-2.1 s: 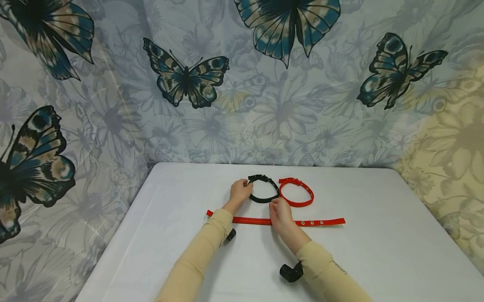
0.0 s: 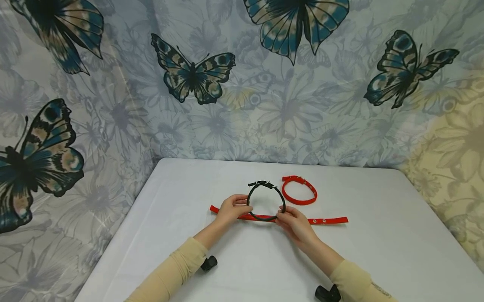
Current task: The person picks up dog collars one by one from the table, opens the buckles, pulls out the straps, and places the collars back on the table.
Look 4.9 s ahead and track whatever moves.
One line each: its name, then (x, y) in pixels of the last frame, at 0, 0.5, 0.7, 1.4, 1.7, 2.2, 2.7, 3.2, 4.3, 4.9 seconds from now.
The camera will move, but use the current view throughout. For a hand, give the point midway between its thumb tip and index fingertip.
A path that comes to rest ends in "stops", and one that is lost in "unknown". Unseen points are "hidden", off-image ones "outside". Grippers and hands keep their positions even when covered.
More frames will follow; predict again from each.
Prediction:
black dog collar: (266, 201) (266, 219) (266, 224) (266, 234) stops
left hand: (257, 203) (257, 224) (256, 230) (255, 240) (255, 240) (255, 241) (256, 240) (255, 237) stops
right hand: (286, 211) (286, 231) (286, 235) (285, 245) (286, 246) (291, 241) stops

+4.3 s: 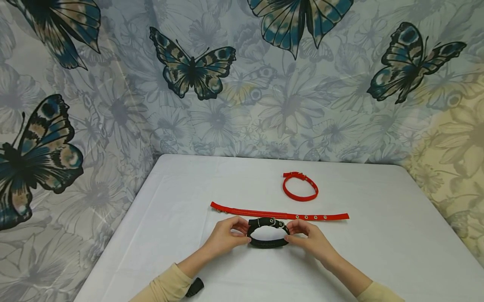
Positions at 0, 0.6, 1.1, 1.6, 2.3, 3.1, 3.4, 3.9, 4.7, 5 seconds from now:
left hand: (256, 234) (258, 232) (259, 232) (258, 232) (264, 229) (265, 231) (268, 229) (270, 228) stops
right hand: (292, 233) (292, 235) (291, 234) (290, 231) (291, 232) (286, 229) (286, 230) (286, 230) (278, 228) (278, 229)

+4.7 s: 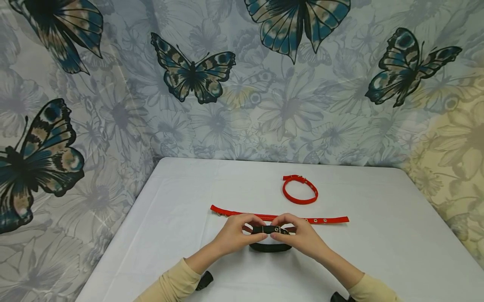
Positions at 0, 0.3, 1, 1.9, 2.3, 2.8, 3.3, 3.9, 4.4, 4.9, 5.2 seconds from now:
right hand: (278, 231) (277, 232) (279, 230) (275, 232) (276, 229) (277, 228) (278, 218) (279, 213) stops

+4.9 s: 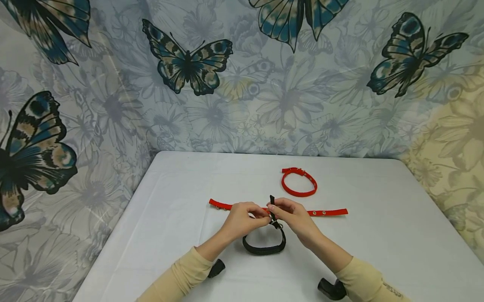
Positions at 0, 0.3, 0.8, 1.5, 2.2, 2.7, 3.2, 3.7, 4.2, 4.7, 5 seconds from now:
black dog collar: (264, 236) (263, 236) (262, 242) (260, 246) (258, 244) stops
left hand: (276, 220) (276, 220) (277, 223) (276, 226) (276, 224) (275, 222) (273, 219) (268, 217) (266, 218) (265, 222) (264, 222)
right hand: (275, 207) (277, 206) (277, 208) (274, 211) (275, 209) (278, 206) (277, 213) (280, 232) (278, 230) stops

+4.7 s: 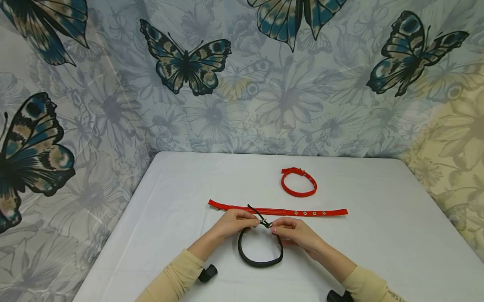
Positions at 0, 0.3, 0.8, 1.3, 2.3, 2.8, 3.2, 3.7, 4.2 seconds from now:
black dog collar: (260, 243) (261, 243) (262, 244) (263, 243) (265, 244) (267, 245) (270, 241) (273, 237) (278, 235)
left hand: (265, 223) (264, 223) (263, 223) (264, 224) (264, 222) (262, 220) (255, 215) (240, 214) (230, 221)
right hand: (278, 229) (278, 228) (278, 228) (276, 227) (276, 223) (280, 222) (293, 218) (323, 216) (341, 228)

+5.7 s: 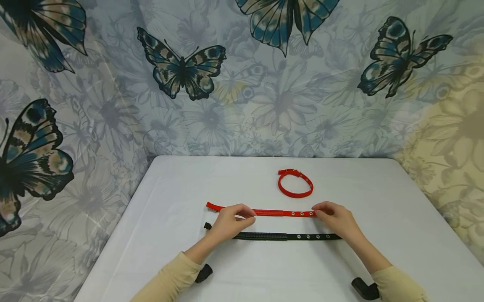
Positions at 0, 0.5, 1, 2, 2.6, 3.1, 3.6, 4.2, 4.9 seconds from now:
red dog collar: (296, 184) (296, 184) (297, 184) (286, 184) (269, 196) (264, 210) (260, 232) (260, 242) (260, 243)
left hand: (261, 218) (285, 192) (288, 184) (277, 182) (260, 198) (253, 211) (248, 234) (248, 244) (248, 244)
right hand: (321, 211) (324, 191) (323, 190) (309, 188) (293, 197) (288, 216) (284, 238) (284, 249) (286, 246)

